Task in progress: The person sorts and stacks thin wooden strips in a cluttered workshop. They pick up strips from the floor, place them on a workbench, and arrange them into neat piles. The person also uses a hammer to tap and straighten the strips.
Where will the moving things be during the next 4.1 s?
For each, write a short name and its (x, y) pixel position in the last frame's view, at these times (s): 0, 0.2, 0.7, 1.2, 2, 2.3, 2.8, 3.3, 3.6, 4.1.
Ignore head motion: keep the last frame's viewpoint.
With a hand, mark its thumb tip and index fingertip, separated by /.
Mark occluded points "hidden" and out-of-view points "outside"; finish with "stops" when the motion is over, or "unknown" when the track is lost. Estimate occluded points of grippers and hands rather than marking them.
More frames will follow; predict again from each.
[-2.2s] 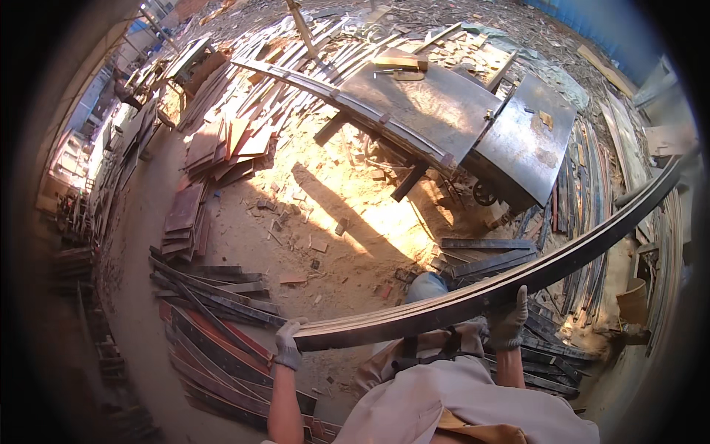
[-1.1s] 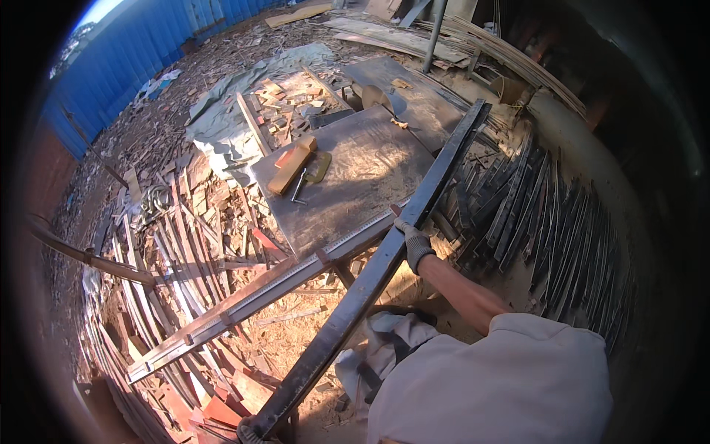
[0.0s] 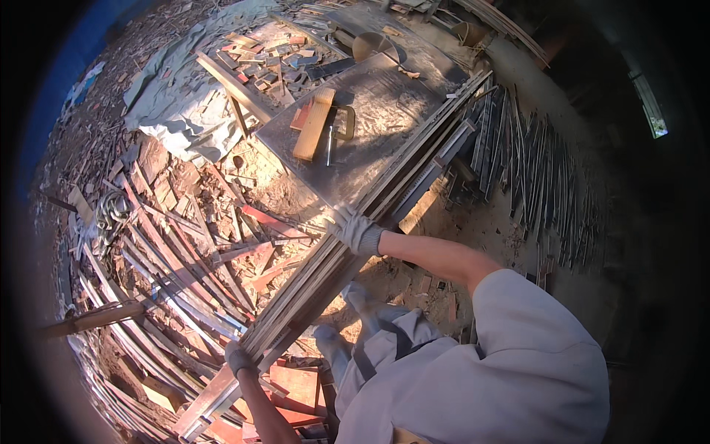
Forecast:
bundle of long wooden strips: (357, 228) (361, 223) (361, 219) (371, 203) (374, 210) (353, 252) (337, 286) (341, 277) (343, 274) (356, 260)
left hand: (236, 338)/(243, 341) (228, 332)/(237, 331) (230, 338)/(240, 337) (236, 340)/(245, 341) (243, 359)/(254, 358) (242, 362)/(252, 363) (239, 350)/(258, 338) (243, 339)/(267, 329) (255, 333)/(269, 328) (276, 313)/(288, 316)
right hand: (345, 236)/(328, 216) (350, 236)/(345, 224) (364, 236)/(353, 221) (377, 193)/(379, 186) (386, 184)/(394, 184) (363, 248)/(353, 208) (366, 265)/(344, 248) (369, 261)/(351, 244) (368, 255)/(348, 239) (384, 242)/(370, 230)

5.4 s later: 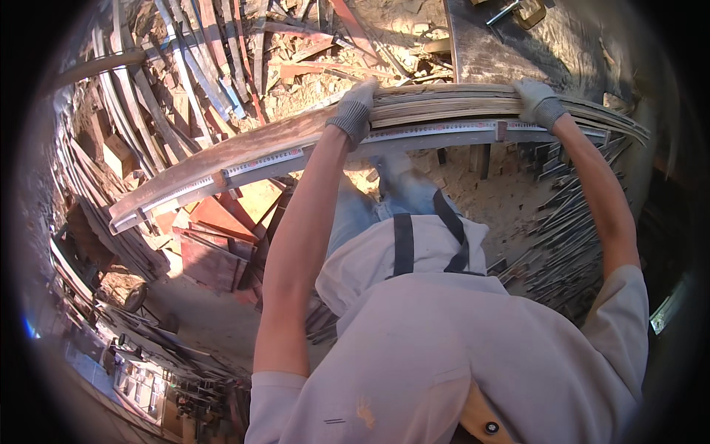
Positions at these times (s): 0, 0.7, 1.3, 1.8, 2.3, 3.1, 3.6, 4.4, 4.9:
bundle of long wooden strips: (499, 101) (508, 101) (507, 105) (518, 118) (510, 138) (568, 132) (573, 131) (585, 57) (583, 9)
sliding saw table with ruler fence: (532, 44) (532, 44) (532, 44) (532, 44) (532, 44) (532, 44) (532, 44) outside outside
left hand: (372, 83)/(376, 91) (384, 91)/(381, 86) (386, 120)/(380, 93) (411, 125)/(367, 103) (468, 172)/(465, 134) (476, 156)/(497, 123) (529, 157)/(545, 123) (530, 64)/(533, 17) (528, 1)/outside
right hand: (524, 111)/(515, 86) (535, 109)/(526, 88) (535, 112)/(528, 94) (533, 129)/(526, 102) (524, 150)/(517, 122) (541, 126)/(550, 119) (559, 136)/(556, 117) (616, 79)/(616, 68) (615, 40)/(615, 29)

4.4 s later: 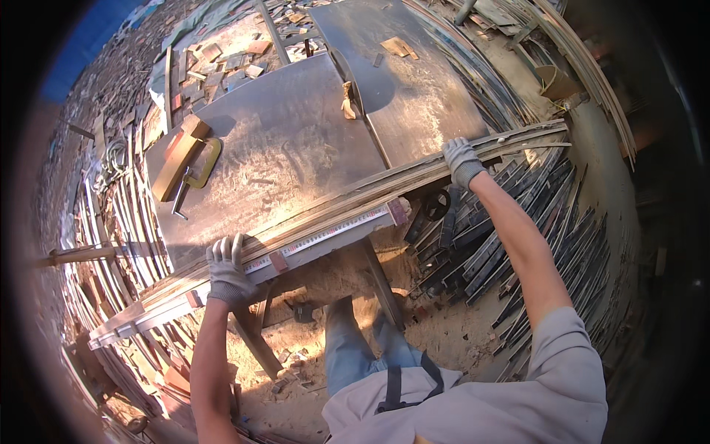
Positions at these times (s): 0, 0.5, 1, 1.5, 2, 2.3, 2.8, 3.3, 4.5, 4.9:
bundle of long wooden strips: (349, 202) (321, 137) (321, 128) (326, 146) (324, 128) (318, 127) (320, 119) (258, 130) (277, 330) (293, 320)
bundle of short strip offcuts: hidden hidden hidden hidden hidden hidden hidden (448, 101) (260, 303) (280, 279)
sliding saw table with ruler fence: (272, 155) (255, 108) (253, 100) (255, 115) (252, 104) (248, 104) (252, 94) (252, 86) (265, 241) (279, 216)
left hand: (258, 281)/(236, 233) (229, 217)/(214, 164) (227, 212)/(212, 161) (234, 228)/(217, 177) (227, 212)/(213, 161) (223, 208)/(211, 157) (224, 199)/(211, 149) (224, 182)/(215, 133) (312, 329)/(298, 309) (328, 332)/(315, 301)
right hand: (454, 165)/(448, 149) (427, 110)/(420, 93) (425, 102)/(418, 89) (431, 123)/(425, 105) (425, 107)/(418, 89) (421, 101)/(415, 85) (421, 94)/(414, 78) (450, 111)/(444, 96) (210, 323)/(204, 313) (214, 314)/(214, 299)

